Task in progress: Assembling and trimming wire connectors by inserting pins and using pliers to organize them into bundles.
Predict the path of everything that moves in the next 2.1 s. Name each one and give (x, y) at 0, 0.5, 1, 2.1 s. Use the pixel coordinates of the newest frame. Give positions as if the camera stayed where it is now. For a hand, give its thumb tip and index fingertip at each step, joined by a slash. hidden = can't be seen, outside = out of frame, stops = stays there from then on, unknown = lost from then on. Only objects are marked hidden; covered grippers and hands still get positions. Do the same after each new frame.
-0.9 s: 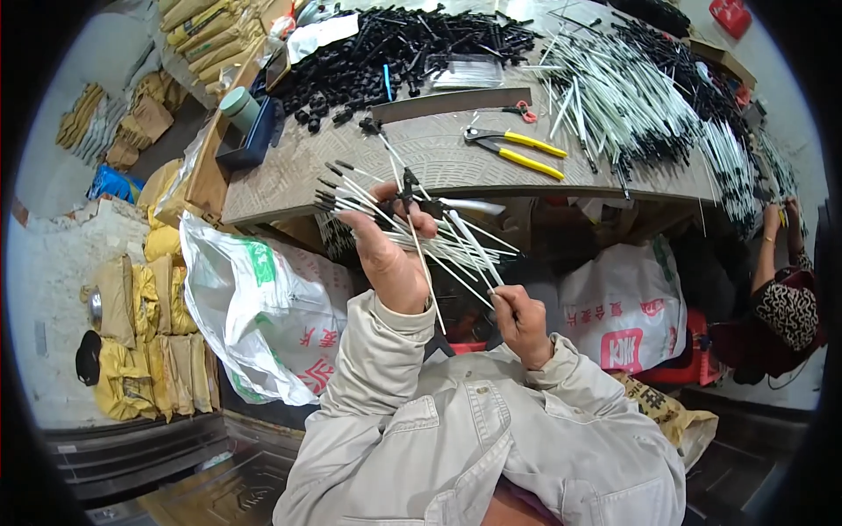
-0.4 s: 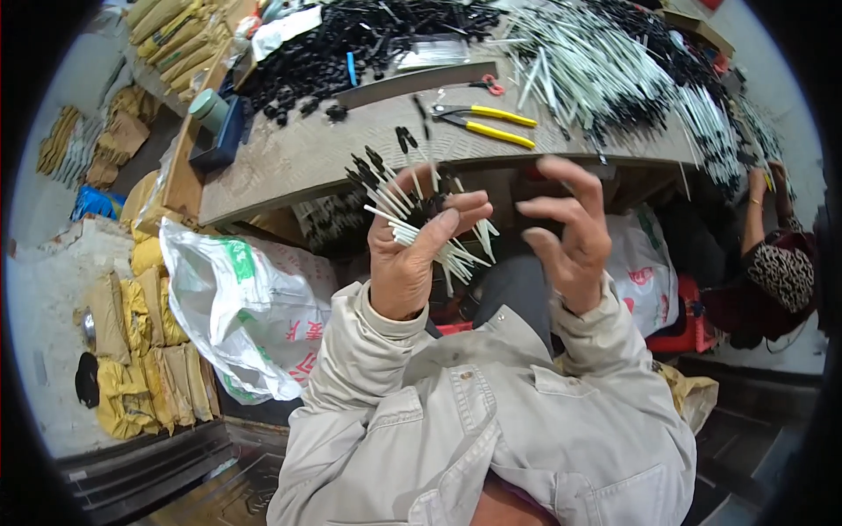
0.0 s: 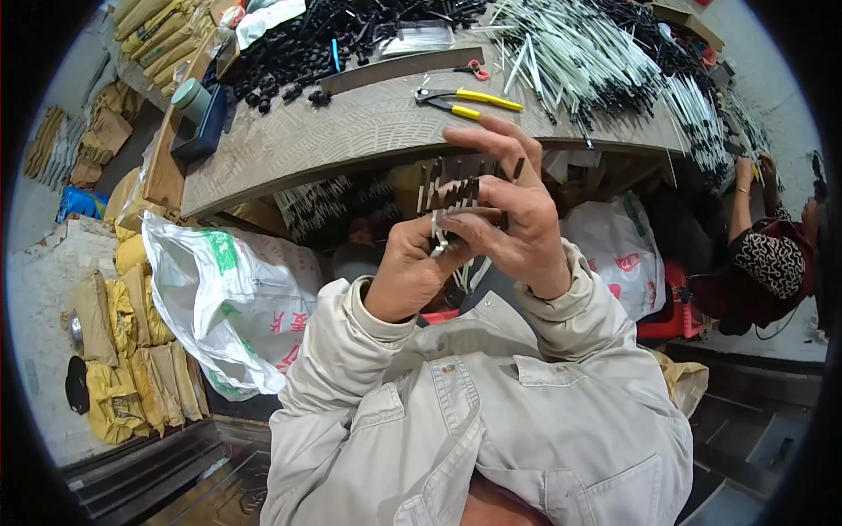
bundle of white rods with black tips: (454, 217) (451, 206) (392, 196) (320, 225)
left hand: (474, 237)/(481, 216) (464, 235)/(479, 222) (384, 225)/(412, 227) (269, 195)/(275, 180)
right hand: (450, 222)/(455, 192) (459, 215)/(448, 198) (555, 16)/(561, 19) (403, 12)/(411, 13)

